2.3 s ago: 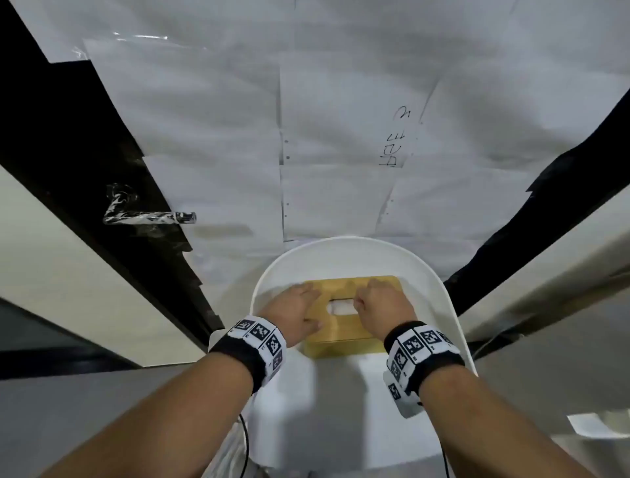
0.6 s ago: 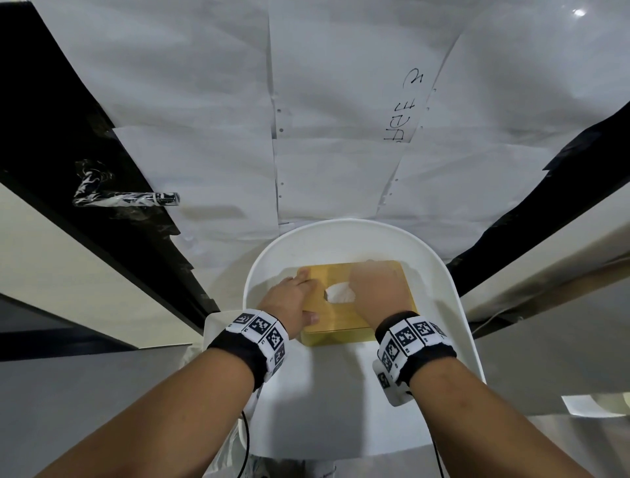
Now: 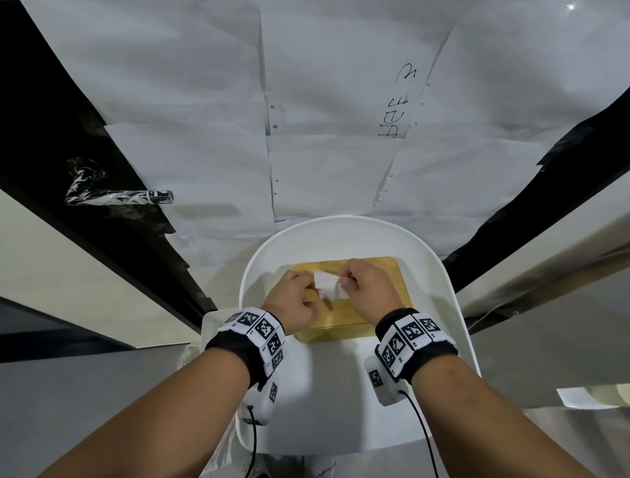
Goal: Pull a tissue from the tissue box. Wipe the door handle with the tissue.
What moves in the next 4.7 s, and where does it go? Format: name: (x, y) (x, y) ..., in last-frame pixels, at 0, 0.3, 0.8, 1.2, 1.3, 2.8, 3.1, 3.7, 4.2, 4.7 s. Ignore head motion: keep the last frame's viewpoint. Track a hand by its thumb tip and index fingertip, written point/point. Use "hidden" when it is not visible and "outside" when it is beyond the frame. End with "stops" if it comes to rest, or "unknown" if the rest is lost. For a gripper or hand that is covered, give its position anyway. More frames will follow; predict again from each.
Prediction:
white tissue: (328, 283) (330, 285) (328, 277) (329, 280) (328, 279) (303, 277) (282, 274) (151, 253) (124, 228) (143, 213)
left hand: (318, 306)/(318, 293) (311, 276)/(307, 284) (310, 259)/(319, 257) (318, 263)/(323, 264) (324, 264)/(323, 263) (300, 266)/(280, 252) (260, 256)/(246, 220) (119, 240)/(121, 245) (103, 234)/(102, 236) (12, 167)/outside
right hand: (346, 280)/(342, 282) (361, 290)/(348, 279) (347, 283)/(335, 279) (344, 287)/(328, 260) (342, 282)/(333, 266) (338, 261)/(325, 245) (316, 250)/(300, 241) (190, 226)/(183, 227) (152, 191)/(145, 192) (164, 171)/(156, 167)

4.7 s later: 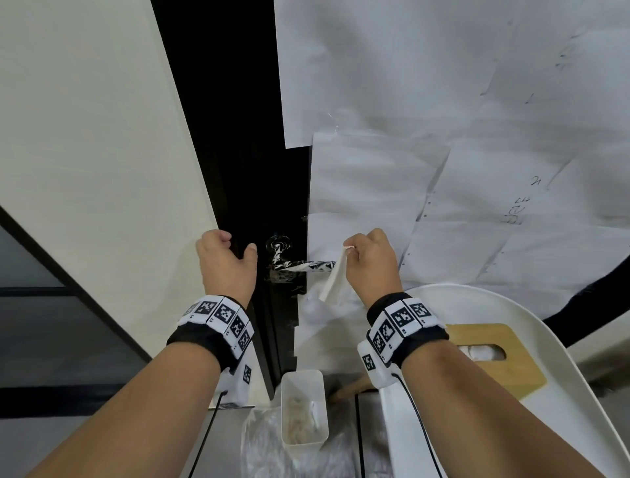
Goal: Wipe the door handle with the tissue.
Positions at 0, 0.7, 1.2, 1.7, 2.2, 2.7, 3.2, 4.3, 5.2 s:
white tissue: (337, 279) (326, 276) (341, 270) (330, 271) (324, 272) (328, 272) (322, 271) (329, 271) (337, 268)
left hand: (253, 243)/(228, 235) (240, 239)/(222, 240) (241, 239)/(222, 241) (241, 240)/(222, 242) (242, 241)/(222, 241) (242, 242)/(222, 242) (242, 242)/(222, 242) (242, 241)/(223, 242) (241, 237)/(223, 242)
right hand: (356, 248)/(346, 244) (334, 269)/(332, 265) (355, 264)/(346, 262) (351, 271)/(335, 266) (347, 271)/(327, 264) (351, 269)/(329, 259) (345, 269)/(325, 261) (345, 268)/(331, 265) (356, 272)/(343, 267)

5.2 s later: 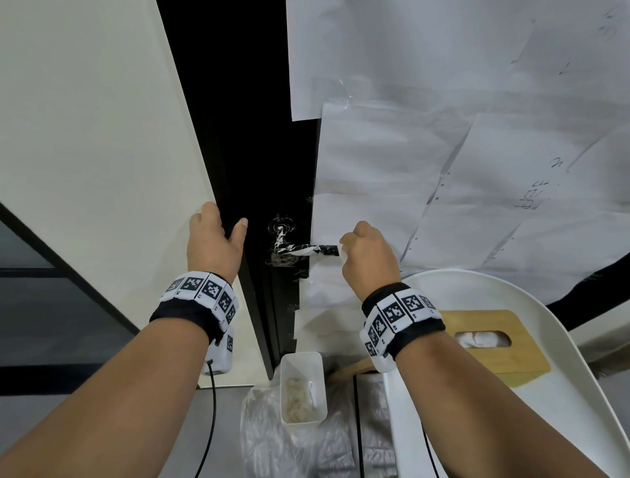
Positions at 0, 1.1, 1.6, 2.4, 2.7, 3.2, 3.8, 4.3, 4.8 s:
white tissue: (343, 253) (343, 266) (333, 261) (335, 249) (356, 247) (331, 263) (336, 238) (332, 249) (323, 250)
right hand: (364, 258)/(349, 252) (357, 251)/(349, 247) (342, 246)/(333, 245) (348, 252)/(335, 244) (359, 247)/(353, 243) (339, 263)/(339, 260) (339, 238)/(333, 227) (342, 253)/(331, 244) (340, 257)/(320, 242)

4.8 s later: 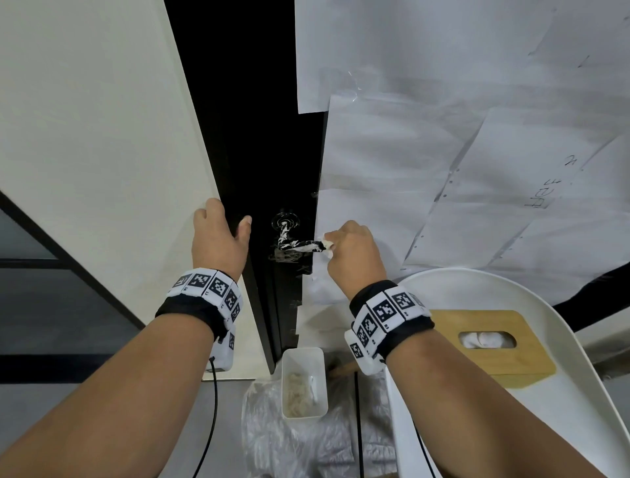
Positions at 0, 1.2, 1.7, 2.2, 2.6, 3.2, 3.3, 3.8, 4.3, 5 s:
white tissue: (328, 246) (314, 242) (307, 263) (302, 275) (320, 261) (323, 251) (335, 243) (314, 241) (308, 239) (301, 241)
left hand: (246, 216)/(225, 218) (247, 216)/(226, 219) (246, 217)/(225, 219) (246, 217)/(226, 219) (246, 217)/(225, 218) (246, 218)/(226, 219) (246, 218)/(225, 218) (249, 224)/(225, 216) (260, 216)/(260, 204) (299, 233)/(293, 236)
right hand: (345, 254)/(325, 238) (336, 246)/(313, 236) (326, 260)/(303, 253) (317, 270)/(298, 267) (328, 275)/(320, 262) (340, 246)/(322, 239) (347, 240)/(331, 233) (328, 246)/(312, 232) (324, 236)/(311, 229) (310, 240)/(304, 226)

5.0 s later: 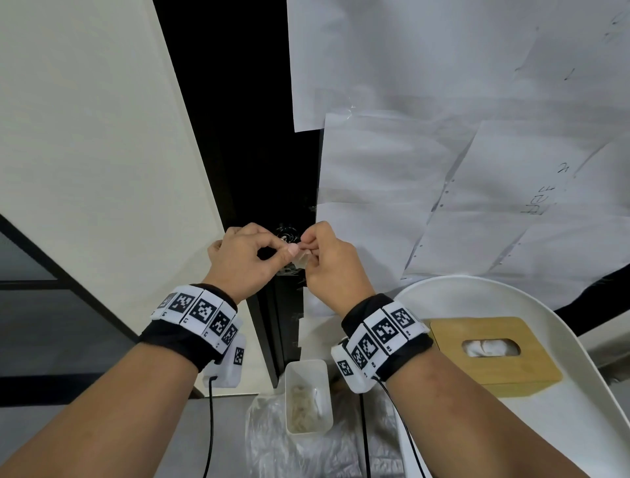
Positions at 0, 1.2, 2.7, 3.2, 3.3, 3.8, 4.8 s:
white tissue: (301, 256) (296, 258) (311, 258) (298, 245) (296, 244) (295, 249) (307, 263)
left hand: (299, 248)/(293, 251) (291, 244)/(301, 226) (280, 245)/(295, 209) (292, 216)/(293, 224) (285, 212)/(285, 220) (270, 223)/(272, 204) (297, 259)/(302, 235)
right hand: (309, 254)/(304, 241) (310, 242)/(305, 246) (318, 237)/(310, 235) (312, 258)/(316, 245) (314, 262)/(315, 253) (325, 250)/(322, 248) (328, 244)/(326, 238)

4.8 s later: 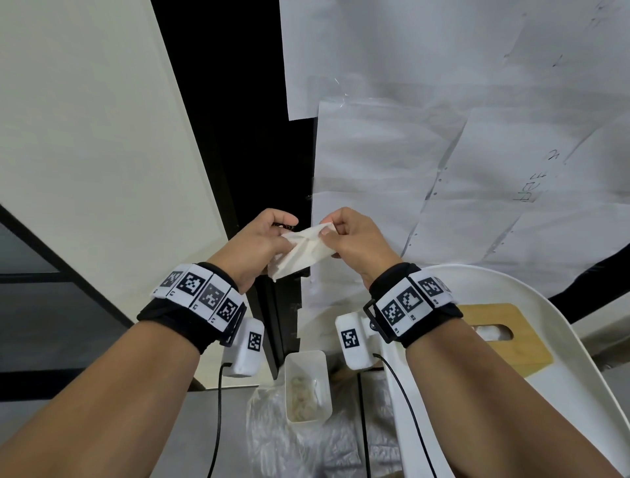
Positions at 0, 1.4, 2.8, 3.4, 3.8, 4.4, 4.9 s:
white tissue: (303, 250) (292, 250) (280, 243) (284, 249) (283, 247) (279, 236) (284, 233)
left hand: (293, 246)/(298, 223) (291, 239)/(285, 249) (270, 241)/(275, 246) (282, 251)/(284, 245) (291, 256)/(286, 245) (277, 241)/(278, 230) (286, 233)/(277, 232)
right hand: (323, 231)/(321, 225) (342, 246)/(334, 241) (345, 251)/(335, 244) (345, 250)/(335, 243) (345, 250)/(335, 243) (342, 251)/(336, 247) (340, 251)/(337, 247)

